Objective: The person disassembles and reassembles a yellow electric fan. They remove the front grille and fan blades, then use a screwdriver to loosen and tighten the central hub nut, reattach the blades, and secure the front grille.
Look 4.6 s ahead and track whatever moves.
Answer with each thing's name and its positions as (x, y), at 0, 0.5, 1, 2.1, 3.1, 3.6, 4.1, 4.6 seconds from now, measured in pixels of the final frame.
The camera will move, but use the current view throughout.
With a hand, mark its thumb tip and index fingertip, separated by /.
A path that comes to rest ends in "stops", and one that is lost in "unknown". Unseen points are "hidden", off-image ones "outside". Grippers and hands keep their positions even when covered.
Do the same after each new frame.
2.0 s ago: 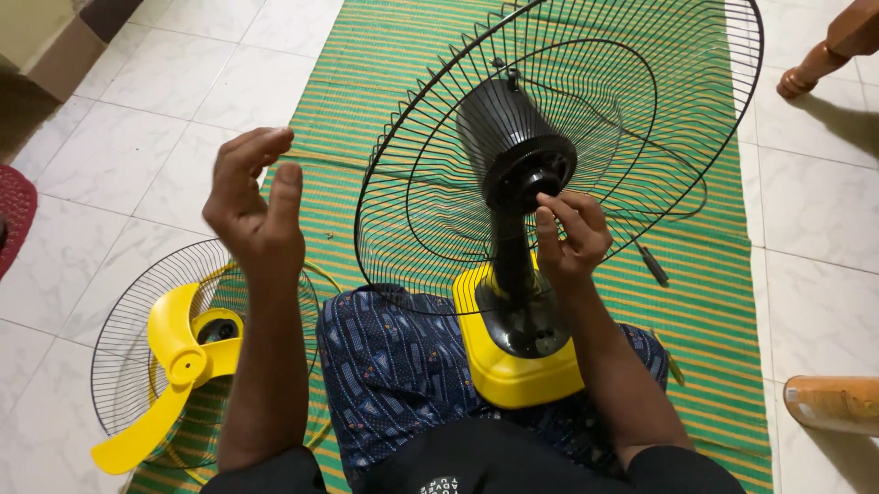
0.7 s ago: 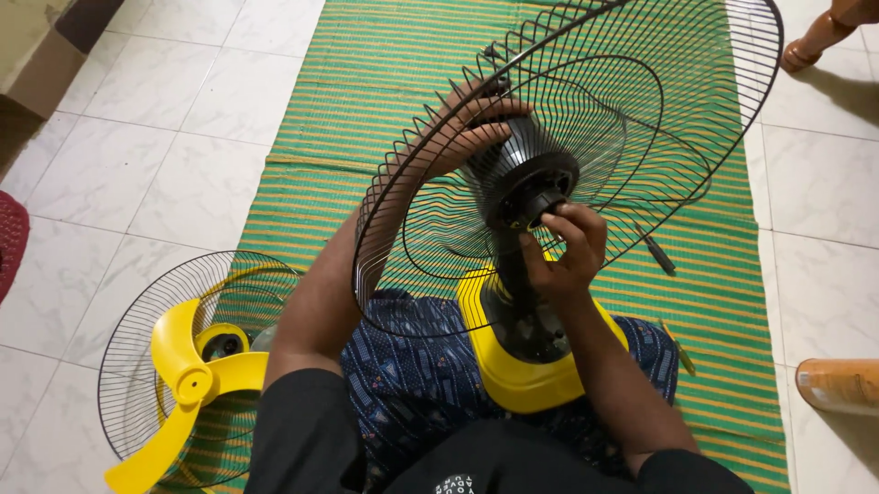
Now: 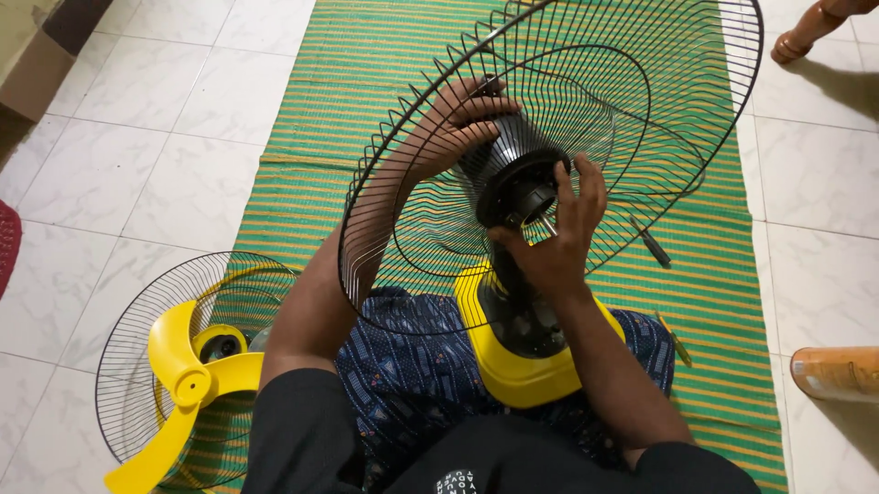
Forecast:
left hand: (494, 130)/(500, 89) (479, 95)/(510, 106) (486, 109)/(511, 114) (478, 107)/(507, 107) (485, 116)/(498, 90) (480, 110)/(499, 91) (482, 106)/(504, 100) (481, 107)/(506, 108)
right hand: (487, 231)/(562, 167) (487, 231)/(556, 168) (487, 230)/(557, 167) (508, 219)/(549, 180) (494, 222)/(556, 186) (510, 222)/(541, 191) (504, 228)/(539, 191) (501, 226)/(540, 177)

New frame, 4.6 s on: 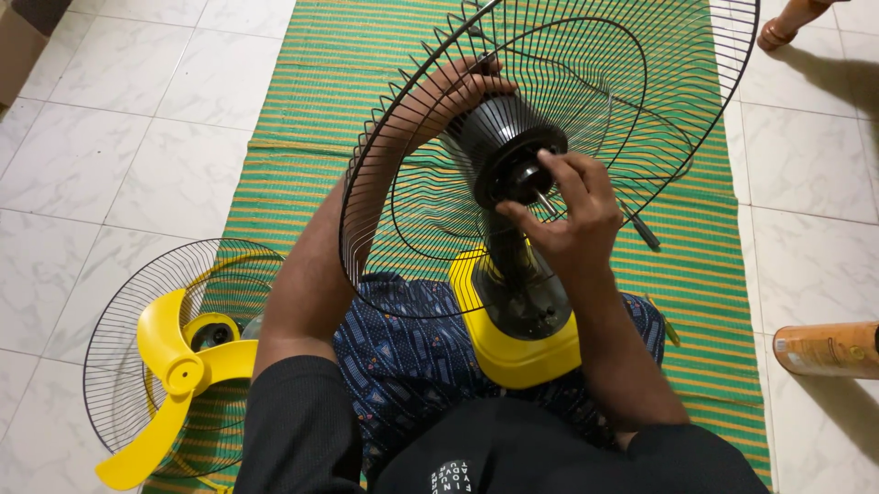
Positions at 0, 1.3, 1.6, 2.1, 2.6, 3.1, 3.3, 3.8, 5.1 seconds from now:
left hand: (483, 83)/(507, 85) (480, 79)/(499, 67) (484, 85)/(502, 69) (492, 94)/(511, 92) (494, 101)/(512, 94) (489, 94)/(502, 78) (487, 96)/(502, 80) (482, 93)/(502, 91) unknown
right hand: (503, 206)/(544, 156) (505, 200)/(537, 160) (502, 205)/(544, 155) (504, 202)/(543, 162) (509, 202)/(529, 170) (507, 205)/(520, 169) (507, 197)/(536, 163) (506, 203)/(538, 160) (510, 209)/(555, 163)

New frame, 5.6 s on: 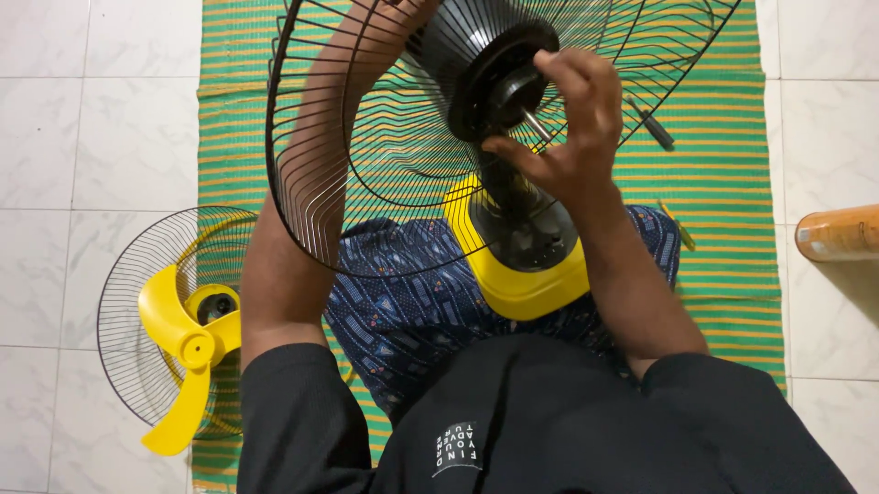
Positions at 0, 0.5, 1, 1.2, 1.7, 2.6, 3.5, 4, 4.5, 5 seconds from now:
yellow and black table fan with rear grille: (500, 80) (500, 77) (510, 73) (514, 73) (497, 81) (479, 108) (484, 75) (492, 63) stops
left hand: outside outside (419, 16)/(434, 22) (418, 19)/(433, 27) (395, 16)/(409, 26) (491, 142)/(514, 125) (500, 121)/(503, 113) (495, 120)/(510, 108) (483, 110)/(557, 72) (476, 100)/(528, 85)
right hand: (486, 141)/(542, 71) (483, 136)/(538, 75) (489, 116)/(552, 59) (491, 124)/(535, 69) (524, 122)/(536, 116) (514, 130)/(519, 116) (512, 121)/(539, 133) (518, 118)/(545, 132) (520, 113)/(544, 126) (519, 112)/(539, 120)

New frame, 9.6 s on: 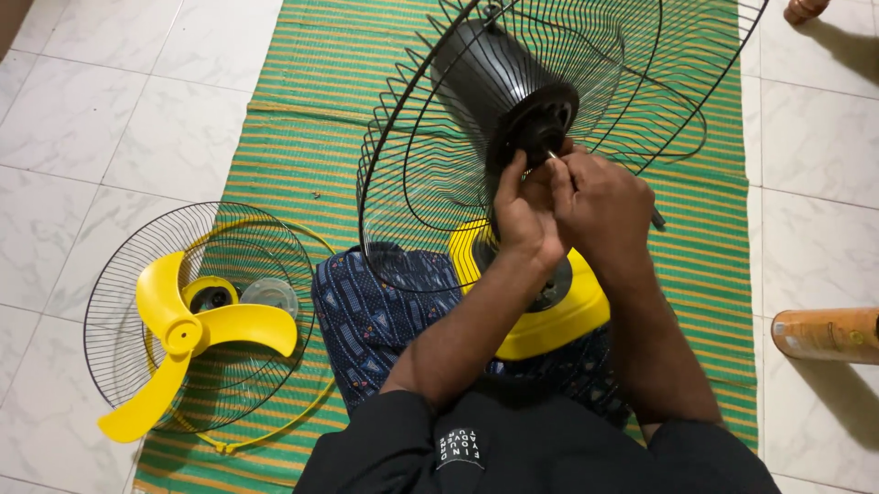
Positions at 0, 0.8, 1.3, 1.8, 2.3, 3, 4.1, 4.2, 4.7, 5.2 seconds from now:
yellow and black table fan with rear grille: (527, 126) (526, 126) (535, 126) (531, 126) (528, 127) (524, 135) (531, 127) (532, 128) (512, 157) (509, 151)
left hand: (515, 151)/(565, 145) (508, 163)/(561, 148) (511, 160)/(566, 148) (511, 153)/(578, 138) (524, 141)/(563, 148) (539, 160)/(564, 160) (553, 162)/(570, 155) (550, 157)/(571, 155) (546, 147)/(561, 147) (539, 138)/(558, 138)
right hand: (552, 163)/(564, 174) (552, 163)/(565, 175) (555, 167)/(565, 173) (555, 164)/(563, 172) (555, 168)/(562, 173) (562, 160)/(579, 181) (572, 146)/(579, 130) (592, 147)/(592, 132) (557, 252)/(563, 244) (580, 238)/(592, 226)

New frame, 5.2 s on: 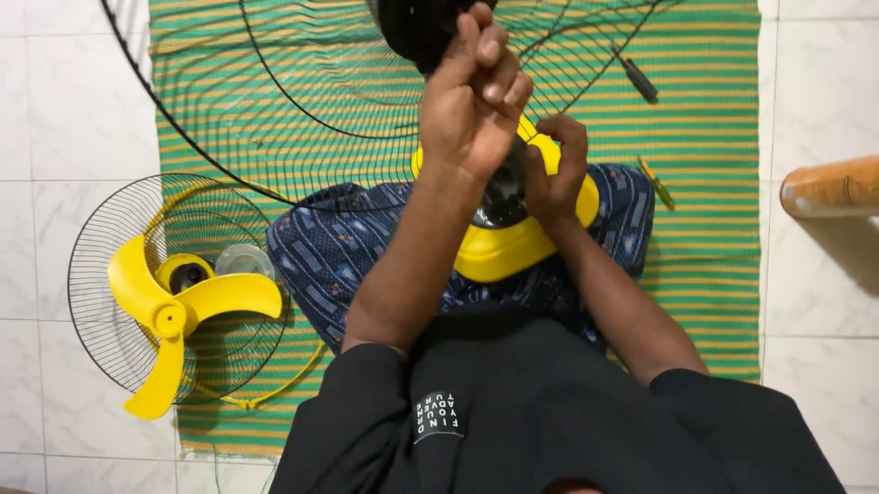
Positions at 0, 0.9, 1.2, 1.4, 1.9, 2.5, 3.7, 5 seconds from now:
yellow and black table fan with rear grille: (429, 48) (419, 61) (416, 68) (412, 69) (414, 74) (414, 80) (429, 79) (440, 42)
left hand: (457, 25)/(480, 20) (488, 41)/(494, 31) (504, 40)/(507, 46) (510, 36)/(513, 43) (512, 39)/(527, 14) (533, 33)/(533, 21) (508, 23)/(529, 14) (491, 44)/(508, 14)
right hand: (535, 142)/(548, 125) (447, 47)/(484, 4) (453, 50)/(487, 8) (452, 49)/(471, 6) (441, 52)/(492, 6) (429, 40)/(471, 14) (547, 10)/(539, 5) (489, 100)/(490, 93)

